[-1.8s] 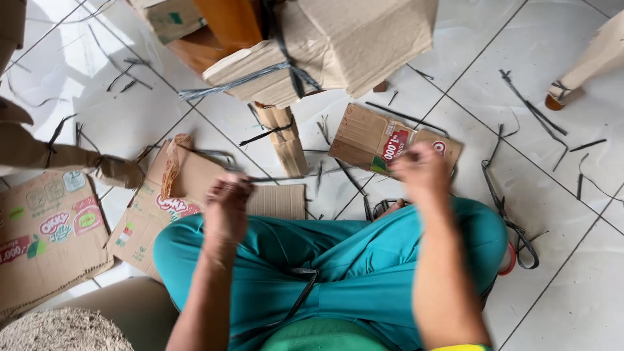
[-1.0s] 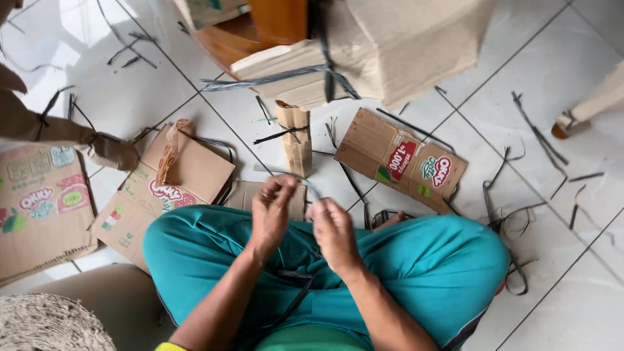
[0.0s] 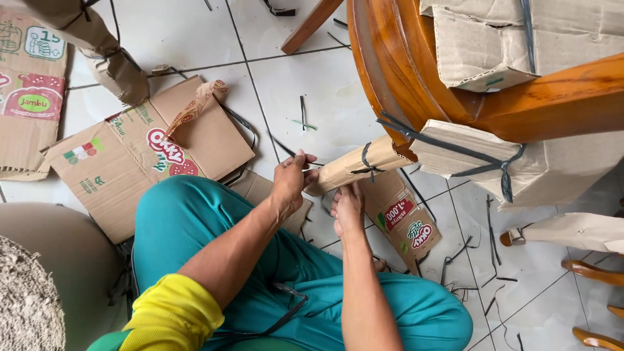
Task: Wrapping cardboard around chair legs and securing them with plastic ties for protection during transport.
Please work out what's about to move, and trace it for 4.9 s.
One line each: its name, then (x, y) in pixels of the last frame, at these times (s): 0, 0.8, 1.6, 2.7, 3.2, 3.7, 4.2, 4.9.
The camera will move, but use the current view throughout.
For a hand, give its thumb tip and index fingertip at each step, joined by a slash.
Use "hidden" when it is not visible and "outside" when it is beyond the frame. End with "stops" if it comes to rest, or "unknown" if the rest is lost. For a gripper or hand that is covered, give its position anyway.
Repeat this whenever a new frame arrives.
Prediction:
black plastic tie: (291, 154) (323, 179) (325, 199) (328, 192) (333, 193) (325, 188) (332, 183) (334, 185)
left hand: (299, 153)/(314, 161) (325, 189)/(328, 208) (322, 194)/(318, 211) (333, 196)/(333, 201) (312, 178)/(315, 199) (305, 147)/(305, 166) (330, 173)/(321, 177) (323, 178)/(313, 176)
right hand: (343, 181)/(340, 186) (305, 234)/(305, 230) (334, 219)/(327, 217) (331, 198)/(329, 193) (343, 200)/(335, 209) (345, 201)/(341, 206) (338, 187)/(344, 201) (350, 191)/(352, 205)

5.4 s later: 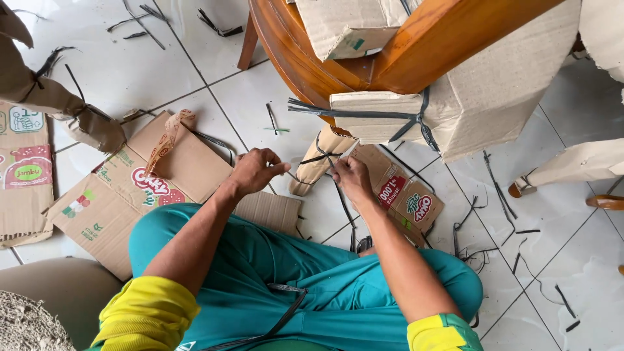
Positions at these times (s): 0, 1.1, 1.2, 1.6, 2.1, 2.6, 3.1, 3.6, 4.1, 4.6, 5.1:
black plastic tie: (303, 180) (308, 186) (310, 184) (307, 183) (302, 184) (293, 180) (290, 175) (286, 182) (295, 189) (293, 190) (299, 188)
left hand: (288, 167)/(279, 175) (302, 176)/(309, 169) (310, 160)/(314, 151) (309, 158)/(309, 161) (307, 151)/(311, 153) (280, 160)/(288, 158) (281, 161)/(286, 163) (271, 177)/(276, 178) (282, 186)/(288, 188) (284, 197)/(291, 198) (316, 182)/(303, 156)
right hand: (336, 162)/(333, 168) (318, 146)/(317, 153) (315, 149)/(313, 152) (320, 157)/(319, 153) (320, 148)/(322, 152) (318, 150)/(321, 130) (320, 150)/(314, 139) (312, 156)/(311, 146) (329, 195)/(325, 200) (290, 187)/(283, 191) (275, 204)/(275, 209)

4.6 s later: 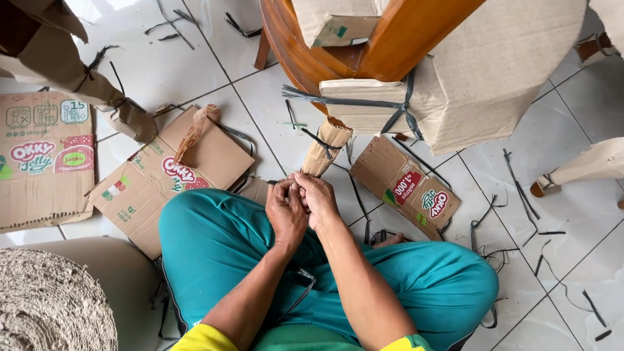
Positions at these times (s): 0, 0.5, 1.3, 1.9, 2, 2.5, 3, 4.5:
black plastic tie: (300, 176) (305, 173) (306, 174) (308, 176) (306, 179) (310, 186) stops
left hand: (291, 182)/(297, 183) (320, 167)/(310, 143) (293, 172)/(297, 172) (281, 160)/(281, 166) (280, 171)/(281, 177) (277, 173)/(278, 180) (317, 193)/(318, 198) (306, 192)/(309, 197)
right hand: (298, 174)/(292, 178) (282, 188)/(282, 193) (326, 182)/(312, 192) (347, 156)/(339, 159) (336, 149)/(331, 155) (349, 176)/(342, 185) (317, 208)/(309, 213) (309, 199)/(303, 202)

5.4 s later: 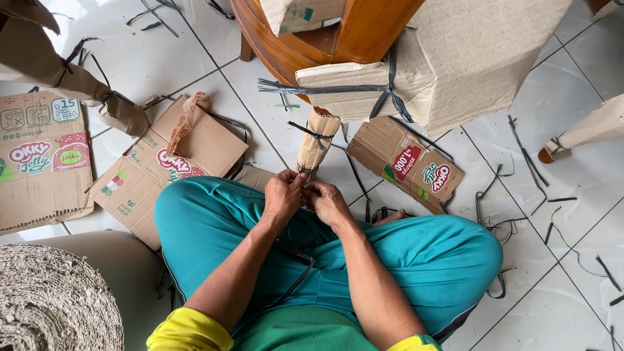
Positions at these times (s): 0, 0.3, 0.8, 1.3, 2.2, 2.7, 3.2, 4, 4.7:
left hand: (303, 174)/(306, 184) (295, 173)/(297, 178) (298, 175)/(285, 169) (301, 180)/(290, 169) (293, 182)/(292, 168) (300, 171)/(302, 180) (286, 163)/(285, 172) (287, 162)/(293, 180) (297, 176)/(294, 186)
right hand: (304, 194)/(299, 195) (309, 191)/(304, 188) (313, 180)/(306, 174) (301, 177)/(303, 175) (322, 175)/(315, 180) (324, 175)/(318, 180) (317, 174)/(312, 181) (317, 179)/(311, 184) (317, 185)/(314, 191)

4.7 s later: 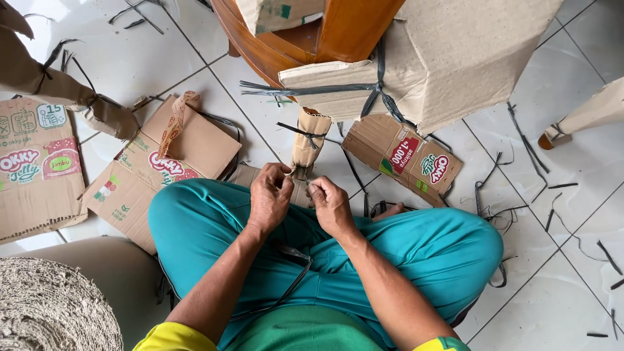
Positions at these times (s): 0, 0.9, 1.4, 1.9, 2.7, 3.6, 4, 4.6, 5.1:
black plastic tie: (300, 172) (299, 174) (300, 172) (297, 170) (299, 170) (297, 164) (221, 57) stops
wooden chair wrapped in cardboard: (375, 44) (375, 44) (375, 44) (375, 44) (375, 44) (375, 44) (389, 3) (438, 15) outside
left hand: (290, 178)/(287, 188) (292, 176)/(280, 174) (291, 179)/(279, 171) (287, 179)/(280, 173) (288, 178)/(272, 165) (274, 162)/(257, 155) (332, 160)/(281, 126) (283, 122)/(257, 93) (218, 44)/(205, 21)
right hand: (310, 186)/(308, 192) (300, 190)/(301, 194) (311, 181)/(307, 175) (292, 175)/(292, 176) (295, 177)/(294, 179) (315, 164)/(312, 169) (388, 105)/(406, 100) (404, 92)/(426, 73) (334, 125)/(352, 108)

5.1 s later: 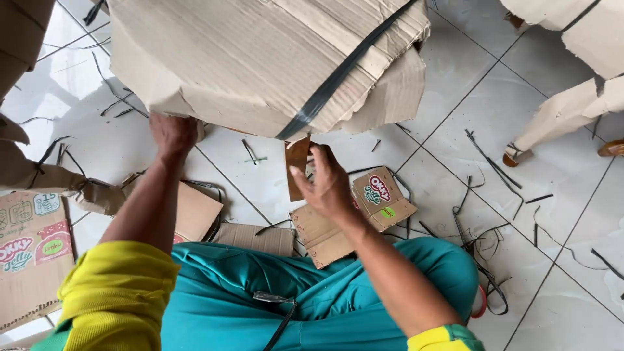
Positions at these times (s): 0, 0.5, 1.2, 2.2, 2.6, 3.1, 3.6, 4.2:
wooden chair wrapped in cardboard: (268, 59) (258, 71) stops
cardboard piece with red 1,000 label: (353, 216) (332, 212) (329, 183) (282, 172) (286, 166) (295, 161) (288, 150) (286, 153)
long black plastic strip: (395, 166) (395, 166) (419, 178) (373, 202) stops
left hand: (195, 117)/(181, 100) (274, 230)/(268, 219) (315, 216)/(313, 223) (275, 185)/(248, 169) (305, 170)/(238, 147) (310, 144)/(279, 133) (299, 142)/(282, 139) (305, 156)/(297, 158)
right hand: (296, 168)/(310, 151) (379, 187)/(392, 176) (395, 176)/(386, 150) (313, 155)/(322, 159) (318, 153)/(320, 151) (309, 149)/(323, 137) (276, 181)/(294, 152) (286, 168)/(289, 162)

